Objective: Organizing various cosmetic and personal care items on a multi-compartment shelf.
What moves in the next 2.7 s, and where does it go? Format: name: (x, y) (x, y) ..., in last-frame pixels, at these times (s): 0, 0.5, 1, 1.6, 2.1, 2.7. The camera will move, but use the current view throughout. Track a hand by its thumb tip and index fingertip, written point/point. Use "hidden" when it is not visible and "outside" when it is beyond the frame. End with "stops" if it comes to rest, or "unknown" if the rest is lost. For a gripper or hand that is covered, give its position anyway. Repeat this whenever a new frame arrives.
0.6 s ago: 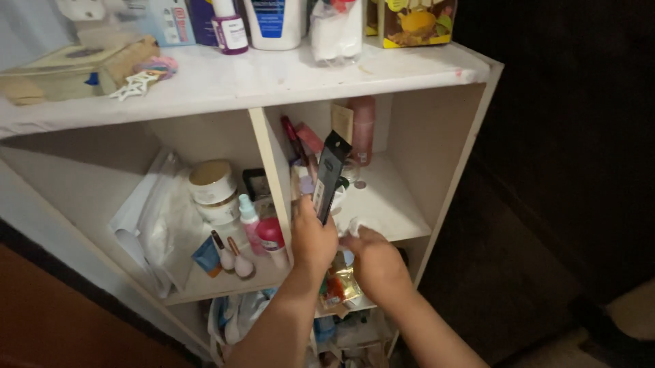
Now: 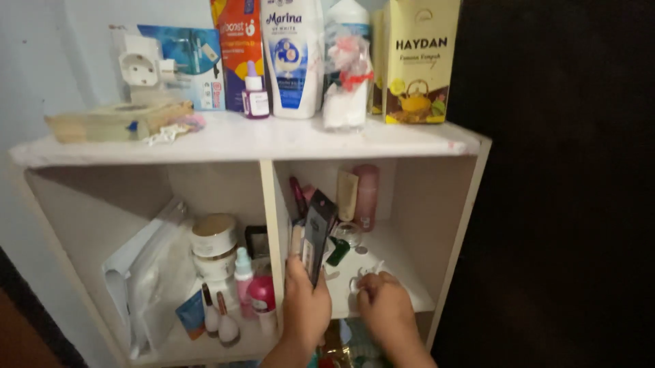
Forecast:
flat black package with white wrapper: (317, 237) (329, 195) (314, 212) (296, 223) (307, 235) (322, 221)
crumpled white wipe: (366, 276) (374, 242) hidden hidden hidden (393, 241)
left hand: (322, 268)/(299, 251) (329, 233)/(306, 214) (319, 249)/(298, 233) (312, 251)/(304, 232) (318, 273)/(305, 252) (325, 257)/(310, 243)
right hand: (363, 289)/(363, 283) (374, 256)/(369, 249) (355, 235)/(349, 216) (350, 249)/(334, 233) (355, 246)/(335, 234) (351, 249)/(339, 245)

